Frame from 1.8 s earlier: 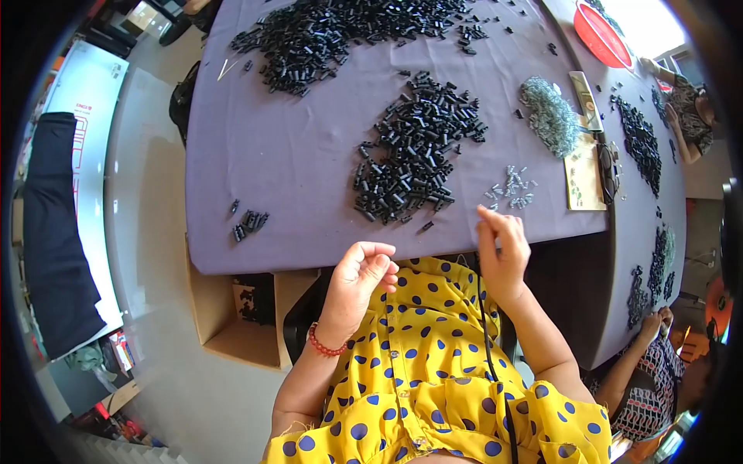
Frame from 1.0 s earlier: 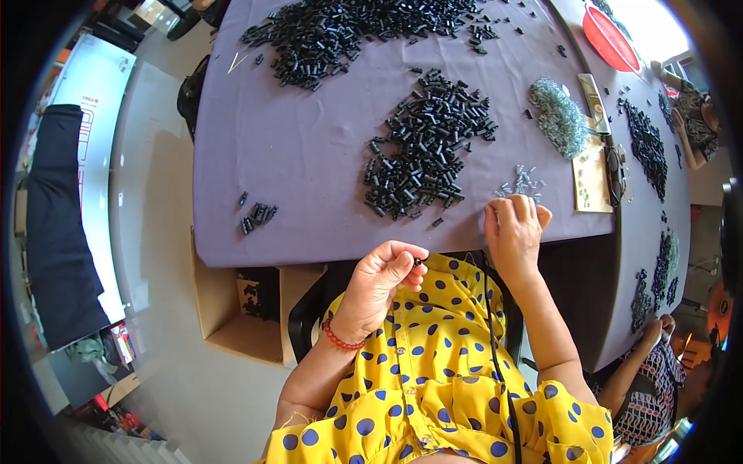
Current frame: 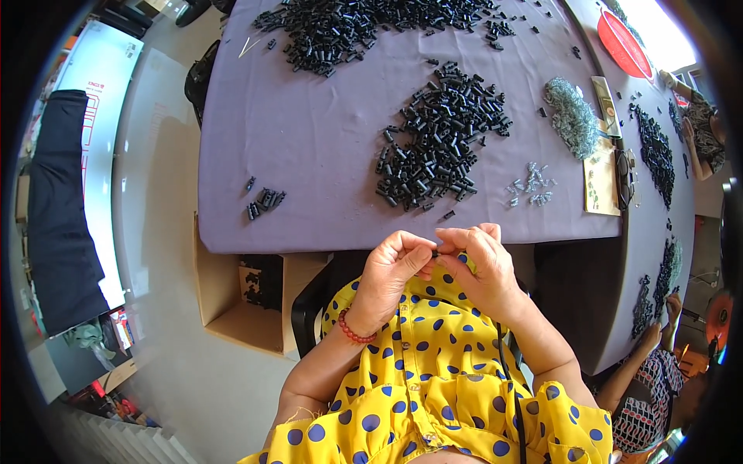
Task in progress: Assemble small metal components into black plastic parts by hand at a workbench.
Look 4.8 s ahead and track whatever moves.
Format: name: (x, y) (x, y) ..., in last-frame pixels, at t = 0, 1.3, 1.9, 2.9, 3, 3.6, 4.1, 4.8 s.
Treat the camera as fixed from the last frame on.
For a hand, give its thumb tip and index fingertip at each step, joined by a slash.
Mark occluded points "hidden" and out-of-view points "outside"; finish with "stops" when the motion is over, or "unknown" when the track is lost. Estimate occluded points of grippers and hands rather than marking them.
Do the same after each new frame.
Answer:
black plastic plunger: (448, 215) (439, 242) (438, 244) (437, 251) (438, 251) (441, 249) hidden hidden

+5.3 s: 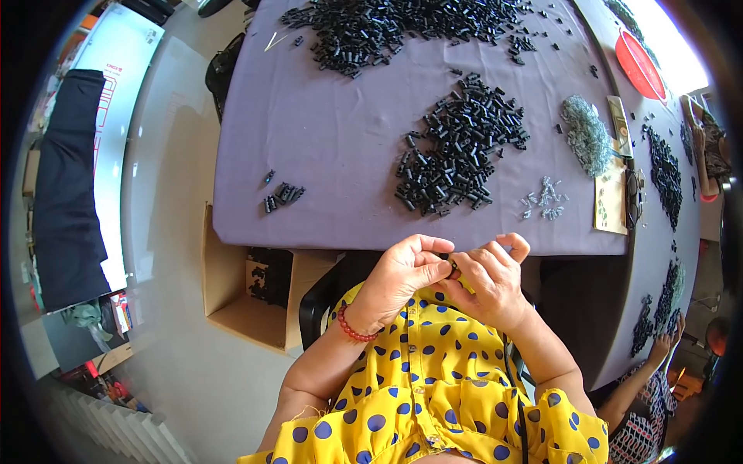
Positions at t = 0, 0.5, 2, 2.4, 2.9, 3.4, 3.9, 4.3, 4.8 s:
black plastic barrel: hidden hidden hidden hidden (447, 222) (459, 243) (457, 248) (459, 250) (451, 252)
left hand: (445, 262)/(448, 247) (374, 223)/(353, 198) (438, 200)/(454, 175) (435, 206)/(444, 179) (444, 227)/(446, 197) (455, 248)/(455, 220) (453, 250)/(458, 226) (454, 256)/(459, 229) (446, 254)/(449, 232)
right hand: (440, 279)/(454, 260) (470, 248)/(467, 228) (474, 246)/(468, 233) (528, 236)/(529, 220) (530, 218)/(534, 208) (524, 203)/(526, 200) (488, 230)/(481, 226) (468, 242)/(464, 237) (457, 253)/(455, 243)

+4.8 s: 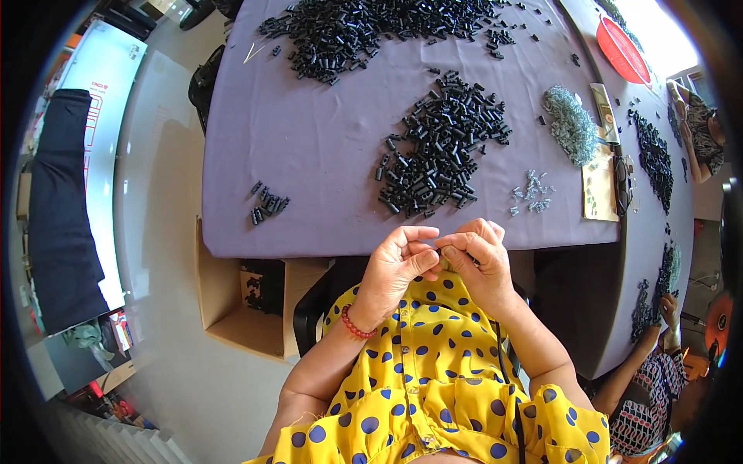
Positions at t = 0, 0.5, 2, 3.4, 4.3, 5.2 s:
black plastic barrel: (438, 252) (421, 249) (429, 251) (433, 252) (434, 255) hidden
black plastic plunger: (428, 213) (428, 213) (439, 244) (435, 246) hidden hidden
left hand: (433, 254)/(434, 231) (416, 250)/(415, 233) (425, 259)/(422, 234) (420, 246)/(422, 228) (423, 248)/(432, 236) (370, 226)/(348, 200)
right hand: (444, 252)/(441, 242) (441, 225)/(437, 215) (446, 242)/(439, 234) (427, 266)/(435, 238) (427, 269)/(432, 243) (457, 239)/(452, 217)

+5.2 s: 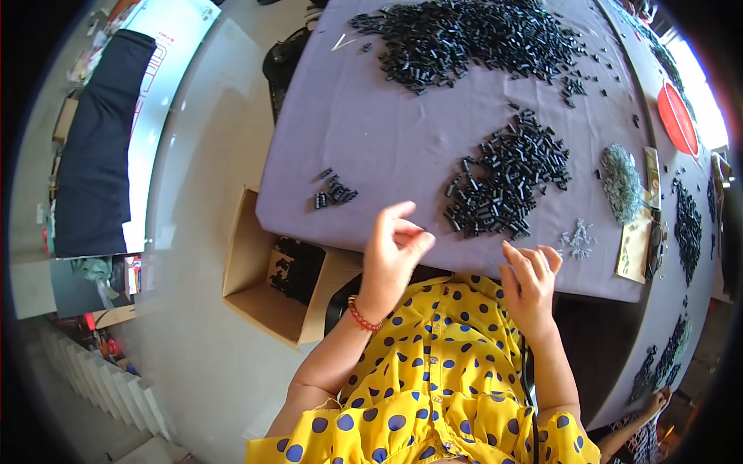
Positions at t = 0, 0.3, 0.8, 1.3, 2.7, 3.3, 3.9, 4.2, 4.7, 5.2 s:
left hand: (429, 236)/(413, 207) (362, 202)/(340, 177) (392, 208)/(382, 185) (453, 233)/(465, 215) (449, 233)/(458, 206) (463, 250)/(469, 233) (475, 264)/(485, 253) (476, 267)/(483, 254) (482, 273)/(487, 259) (478, 269)/(483, 264)
right hand: (504, 267)/(506, 245) (508, 261)/(504, 249) (507, 262)/(504, 250) (518, 272)/(516, 261) (563, 262)/(566, 263) (529, 264)/(535, 264) (496, 274)/(502, 269) (499, 274)/(506, 269) (499, 271)/(503, 266) (494, 278)/(495, 264)

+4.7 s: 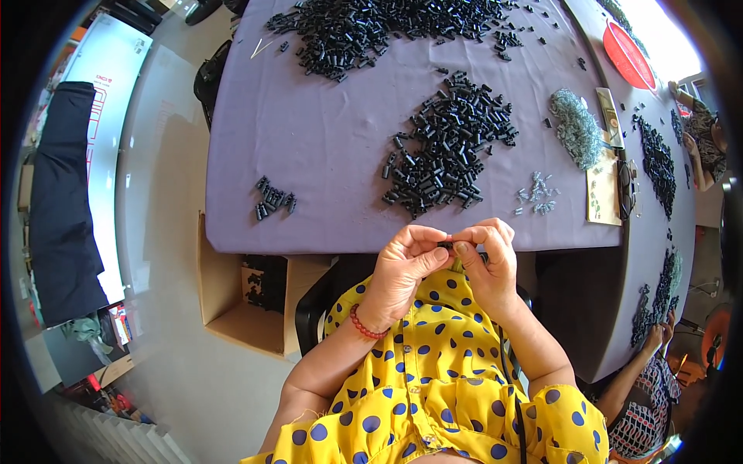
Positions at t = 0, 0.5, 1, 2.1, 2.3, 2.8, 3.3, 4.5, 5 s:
black plastic plunger: hidden hidden hidden (471, 219) (467, 222) (453, 233) (450, 235) (447, 238) (445, 240)
left hand: (438, 250)/(440, 234) (434, 246)/(439, 240) (432, 246)/(431, 239) (426, 239)/(426, 234) (426, 241)/(426, 234) stops
right hand: (456, 244)/(459, 238) (453, 253)/(450, 238) (464, 213)/(461, 199) (475, 209)/(464, 211) (476, 208)/(463, 215) (463, 226)/(455, 222) (456, 235)/(451, 223) (450, 245)/(447, 230) (447, 247)/(447, 232)

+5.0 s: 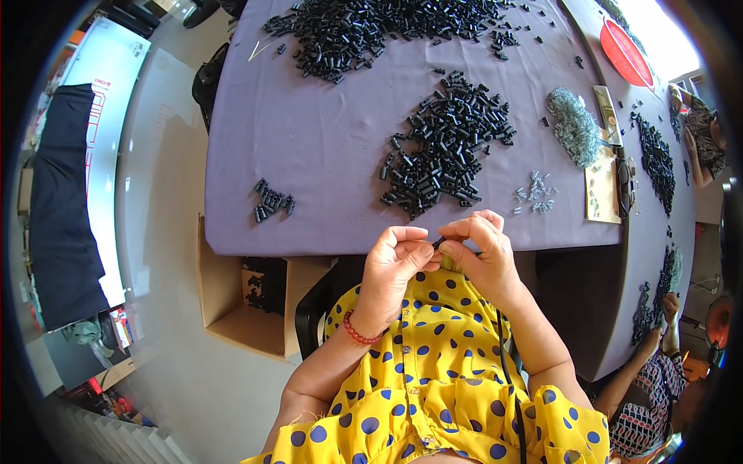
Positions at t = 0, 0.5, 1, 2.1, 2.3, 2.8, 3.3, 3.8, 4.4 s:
black plastic barrel: (437, 244) (441, 246) (437, 242) (364, 215) hidden hidden hidden hidden hidden
left hand: (427, 245)/(424, 234) (427, 244)/(428, 230) (424, 241)/(427, 228) (370, 223)/(350, 202) (297, 205)/(274, 191) (292, 202)/(276, 187) (382, 203)/(378, 176) (380, 204)/(374, 177) (379, 209)/(370, 179)
right hand: (444, 248)/(445, 232) (432, 259)/(444, 237) (431, 255)/(443, 232) (457, 237)/(454, 215) (462, 232)/(455, 218) (462, 231)/(456, 218) (465, 240)/(461, 226) (526, 217)/(532, 210) (516, 213)/(521, 215)

